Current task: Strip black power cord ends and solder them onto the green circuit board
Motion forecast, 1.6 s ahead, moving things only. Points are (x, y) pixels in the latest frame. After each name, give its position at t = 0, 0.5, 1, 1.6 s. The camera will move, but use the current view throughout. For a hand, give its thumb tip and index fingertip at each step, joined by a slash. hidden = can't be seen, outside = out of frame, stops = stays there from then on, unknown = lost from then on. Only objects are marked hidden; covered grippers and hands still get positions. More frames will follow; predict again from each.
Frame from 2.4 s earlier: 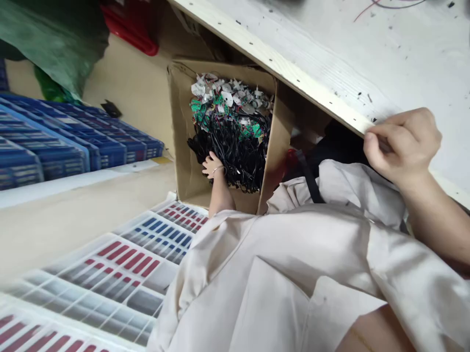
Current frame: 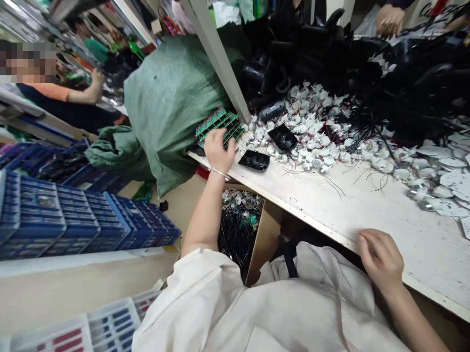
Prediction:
green circuit board with red wires: (214, 121) (245, 126) (302, 134) (377, 221)
right hand: (359, 237)/(357, 235) (356, 234)/(354, 234) (418, 246)/(410, 241) outside

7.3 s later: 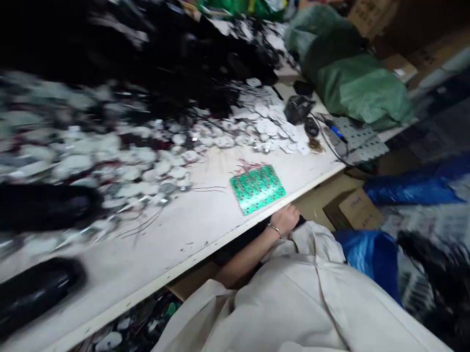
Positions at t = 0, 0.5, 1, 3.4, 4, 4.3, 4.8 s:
bundle of black power cords: hidden hidden (81, 109) (167, 191) (174, 192) stops
left hand: (295, 213)/(292, 215) (288, 210)/(290, 213) (231, 236)/(239, 233) (181, 216)/(160, 226) (179, 218)/(177, 211) (182, 215)/(179, 211) (182, 209)/(182, 210)

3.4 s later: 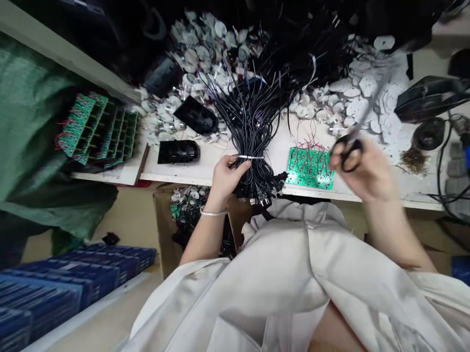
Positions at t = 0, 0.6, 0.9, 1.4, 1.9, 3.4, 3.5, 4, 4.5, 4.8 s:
black-handled scissors: hidden (279, 182) (276, 180) (276, 178) (274, 176) (262, 162) (263, 162) (262, 164) (261, 162) (258, 161)
left hand: (249, 163)/(237, 161) (247, 164)/(249, 158) (250, 163)/(250, 159) (252, 159)/(251, 160) (252, 161)/(253, 159) (246, 157)/(248, 158) (246, 157)/(248, 158) (246, 157)/(246, 160) stops

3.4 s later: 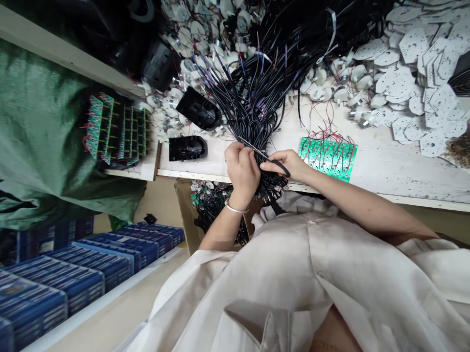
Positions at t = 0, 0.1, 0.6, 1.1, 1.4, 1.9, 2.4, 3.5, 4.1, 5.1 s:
bundle of black power cords: (255, 130) (256, 129) (256, 128) (254, 129) (253, 127) (258, 125) (259, 135) outside (329, 1) hidden
black-handled scissors: (267, 158) (268, 158) (268, 160) (266, 158) (263, 157) (275, 162) (360, 92) outside (389, 122) (409, 128)
left hand: (251, 152)/(253, 152) (251, 152)/(253, 153) (250, 153)/(251, 155) (251, 153)/(251, 156) (249, 154)/(251, 157) (256, 155)/(258, 154) (261, 157)/(259, 153) unknown
right hand: (256, 169)/(269, 171) (255, 169)/(269, 170) (251, 172)/(267, 169) (251, 171)/(267, 169) (248, 167)/(264, 168) (258, 169)/(271, 171) (336, 110)/(336, 113) outside (370, 120)/(361, 119) (383, 125)/(377, 113)

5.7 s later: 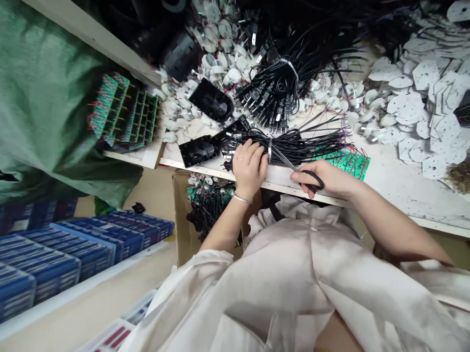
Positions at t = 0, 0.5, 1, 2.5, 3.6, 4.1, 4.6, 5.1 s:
bundle of black power cords: (281, 149) (280, 149) (280, 147) (285, 148) (288, 140) (289, 143) (286, 138) (289, 145)
black-handled scissors: (297, 171) (298, 169) (280, 168) (285, 168) hidden (290, 161) (289, 163) (288, 165)
left hand: (266, 155)/(265, 148) (265, 158)/(264, 152) (270, 155)/(271, 153) (273, 165)/(275, 160) (274, 150)/(273, 144) (277, 156)/(278, 157) (275, 149)/(278, 150) (278, 157)/(280, 158)
right hand: (286, 178)/(303, 192) (287, 180)/(305, 186) (270, 179)/(271, 175) (279, 176)/(282, 176) unknown

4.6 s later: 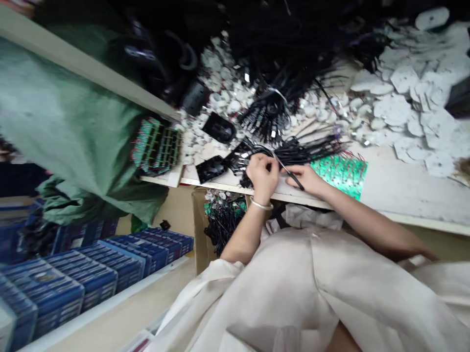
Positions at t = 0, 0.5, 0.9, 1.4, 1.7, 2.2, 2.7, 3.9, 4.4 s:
bundle of black power cords: (285, 153) (288, 158) (281, 154) (285, 156) (288, 155) (290, 155) (286, 106) hidden (281, 87)
bundle of black power cords: (272, 101) (272, 101) (272, 101) (272, 101) (272, 101) (272, 101) hidden (265, 136) (286, 157)
black-handled scissors: (289, 174) (288, 176) (280, 171) (285, 171) (286, 169) (336, 152) (392, 154) (367, 164) (301, 191)
left hand: (277, 163)/(280, 164) (281, 169)/(282, 170) (275, 168)/(280, 171) (277, 168)/(281, 171) (277, 170)/(281, 175) (277, 172)/(282, 146) (265, 132)/(263, 100) (262, 142)/(261, 119) (269, 160)/(271, 156)

